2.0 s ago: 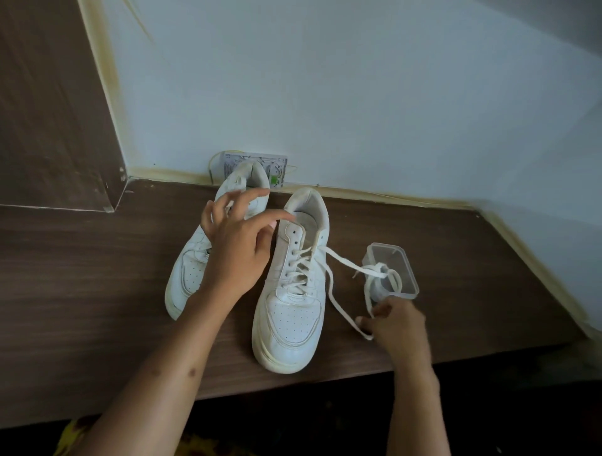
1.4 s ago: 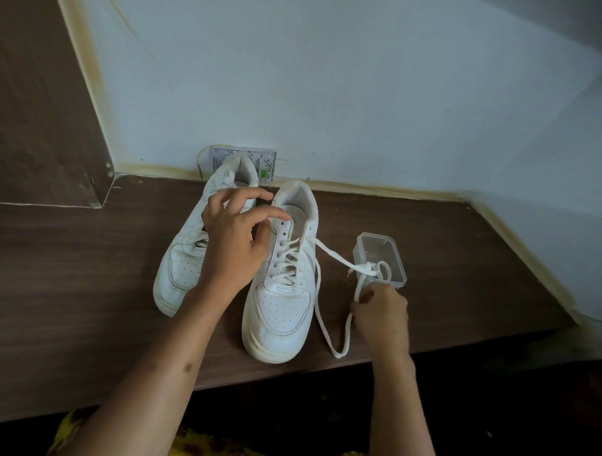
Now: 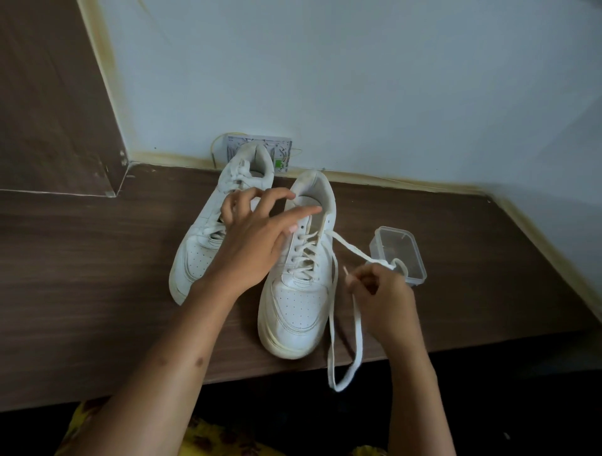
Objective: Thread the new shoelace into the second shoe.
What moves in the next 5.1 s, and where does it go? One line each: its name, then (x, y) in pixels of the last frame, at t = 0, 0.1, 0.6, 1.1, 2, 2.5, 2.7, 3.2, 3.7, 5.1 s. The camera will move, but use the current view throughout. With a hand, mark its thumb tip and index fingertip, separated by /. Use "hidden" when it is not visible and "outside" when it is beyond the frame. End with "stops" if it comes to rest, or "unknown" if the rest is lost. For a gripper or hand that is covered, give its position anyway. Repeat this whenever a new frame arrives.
white shoelace: (331, 261) (331, 260) (302, 250) (308, 246) (306, 236) (305, 235) (303, 233) (302, 236) (304, 237) (328, 241)
left hand: (283, 225)/(314, 205) (284, 226)/(312, 209) (287, 222)/(299, 211) (284, 221)/(292, 219) (240, 185)/(237, 187) (294, 220)/(288, 220) (198, 174)/(193, 176) (289, 219)/(278, 223) (286, 231)/(283, 242) (312, 229)/(311, 245)
right hand: (350, 276)/(348, 281) (344, 251)/(344, 249) (314, 228)/(305, 218) (297, 236)/(322, 215) (293, 273)/(374, 252) (293, 273)/(371, 252) (295, 273)/(372, 254) (297, 272)/(353, 233) (338, 274)/(343, 258) (440, 247)/(457, 235)

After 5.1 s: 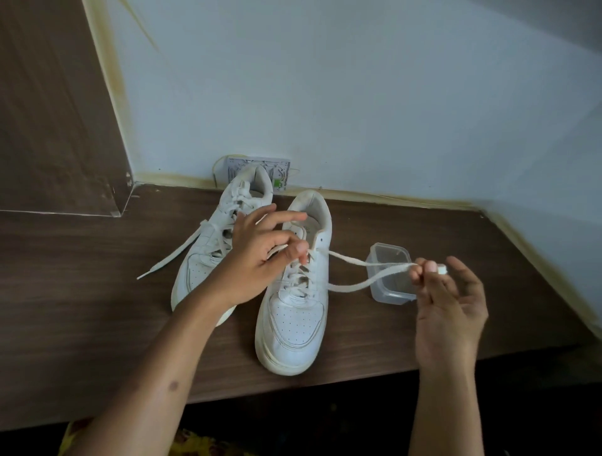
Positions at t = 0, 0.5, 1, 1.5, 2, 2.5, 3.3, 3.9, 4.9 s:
white shoelace: (325, 258) (319, 261) (310, 257) (301, 256) (295, 256) (297, 257) (299, 258) (299, 257) (288, 246)
left hand: (309, 248)/(308, 263) (287, 236)/(300, 234) (278, 243)/(304, 224) (283, 244)/(298, 227) (284, 243)/(296, 223) (284, 246)/(294, 221) (286, 235)/(289, 221) (288, 232)/(289, 232) (181, 185)/(177, 180)
right hand: (430, 264)/(447, 252) (393, 290)/(400, 273) (361, 296)/(352, 290) (326, 244)/(325, 237) (299, 235)/(297, 227) (295, 236)/(294, 231) (304, 238)/(299, 227) (296, 250)/(312, 227) (296, 288)/(327, 307)

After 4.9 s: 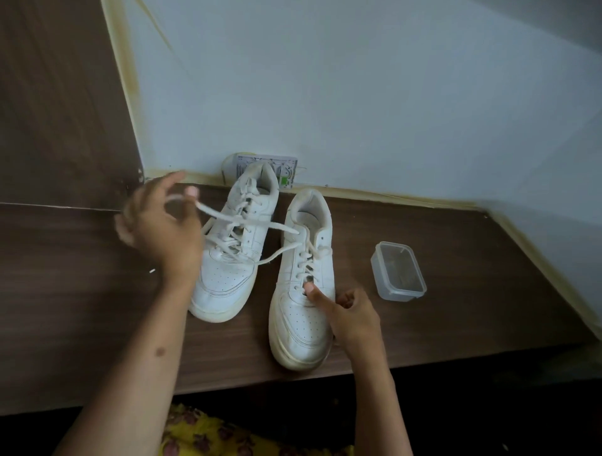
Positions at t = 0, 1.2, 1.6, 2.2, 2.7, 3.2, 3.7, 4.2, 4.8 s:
white shoelace: (296, 243) (294, 258) (319, 303) (303, 255) (299, 246) (307, 257) (313, 266) (317, 273) (316, 266)
left hand: (194, 181)/(190, 177) (289, 215)/(285, 186) (332, 285)/(339, 241) (290, 211)/(294, 217) (243, 194)/(243, 178) (296, 219)/(307, 204) (314, 225)/(318, 221) (315, 246)/(317, 242) (311, 242)/(318, 245)
right hand: (304, 283)/(333, 302) (299, 291)/(288, 288) (351, 274)/(342, 270) (346, 272)/(334, 278) (346, 258)/(344, 256) (334, 223)/(334, 215) (334, 234)/(324, 237) (335, 236)/(328, 239) (330, 239)/(327, 235)

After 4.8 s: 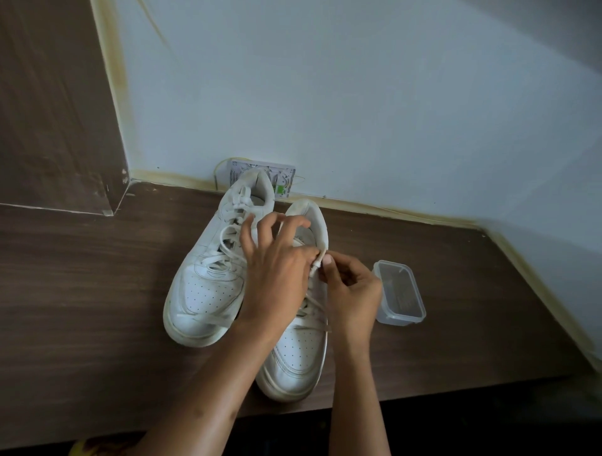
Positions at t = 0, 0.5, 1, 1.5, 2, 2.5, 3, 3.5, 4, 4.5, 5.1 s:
white sneaker: (304, 308) (300, 309) (299, 307) (294, 305) (294, 305) (293, 292) (294, 293) (293, 293) (294, 296) (301, 308) (302, 310)
white shoelace: (310, 287) (310, 292) (314, 285) (304, 277) (304, 272) (303, 261) (313, 263) (313, 264) (311, 268) (313, 280) (320, 273)
left hand: (307, 261)/(314, 264) (308, 250)/(305, 250) (312, 234)/(315, 236) (289, 232)/(297, 233) (281, 238)/(282, 244) (275, 229)/(285, 215) (307, 255)/(307, 229) (319, 292)/(308, 221) (294, 241)/(301, 238) (300, 267)/(310, 244) (308, 264)/(301, 238)
right hand: (328, 258)/(324, 254) (329, 253)/(324, 254) (364, 260)/(359, 259) (388, 260)/(397, 253) (339, 258)/(340, 258) (381, 258)/(379, 255) (423, 285)/(425, 280) (387, 270)/(380, 276) (352, 270)/(358, 259) (367, 268)/(373, 253) (367, 265)/(368, 270)

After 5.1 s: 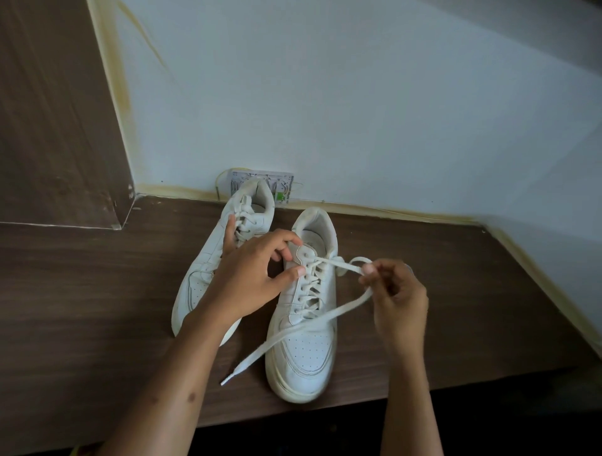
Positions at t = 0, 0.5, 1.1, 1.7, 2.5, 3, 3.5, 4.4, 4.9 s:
white shoelace: (320, 275) (320, 274) (319, 275) (319, 285) (310, 268) (311, 264) (313, 265) (326, 253) (327, 251)
left hand: (307, 266)/(301, 242) (307, 266)/(300, 240) (305, 263)/(301, 244) (316, 275)/(313, 236) (250, 215)/(265, 216) (206, 207)/(217, 197) (308, 245)/(291, 245) (322, 240)/(334, 217) (324, 250)/(323, 220)
right hand: (365, 265)/(366, 269) (378, 258)/(378, 263) (369, 265)/(367, 271) (330, 297)/(325, 301) (339, 274)/(335, 270) (350, 258)/(343, 243) (390, 261)/(387, 249) (344, 248)/(339, 242) (351, 241)/(338, 231)

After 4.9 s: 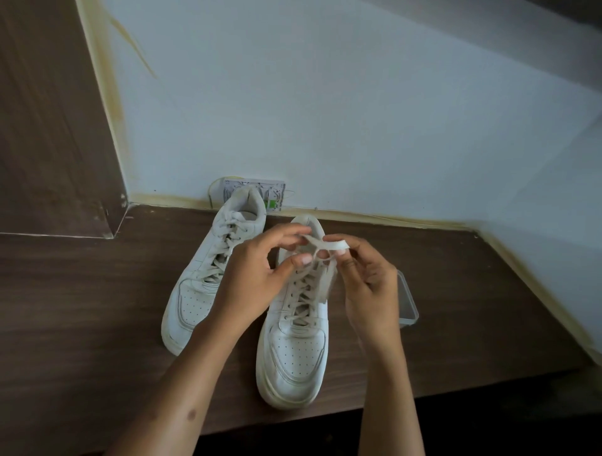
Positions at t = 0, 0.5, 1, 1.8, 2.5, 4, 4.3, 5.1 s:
white shoelace: (315, 257) (311, 261) (319, 261) (316, 245) (307, 262) (310, 266) (306, 268) (308, 261)
left hand: (313, 256)/(311, 226) (314, 277)/(319, 241) (317, 275)/(317, 248) (291, 235)/(283, 199) (199, 211)/(205, 196) (301, 218)/(320, 220) (302, 255)/(308, 247) (297, 217)/(304, 251)
right hand: (339, 247)/(326, 237) (336, 249)/(325, 244) (348, 249)/(339, 248) (375, 239)/(358, 247) (443, 271)/(423, 272) (362, 209)/(366, 182) (307, 295)/(321, 274) (351, 239)/(332, 246)

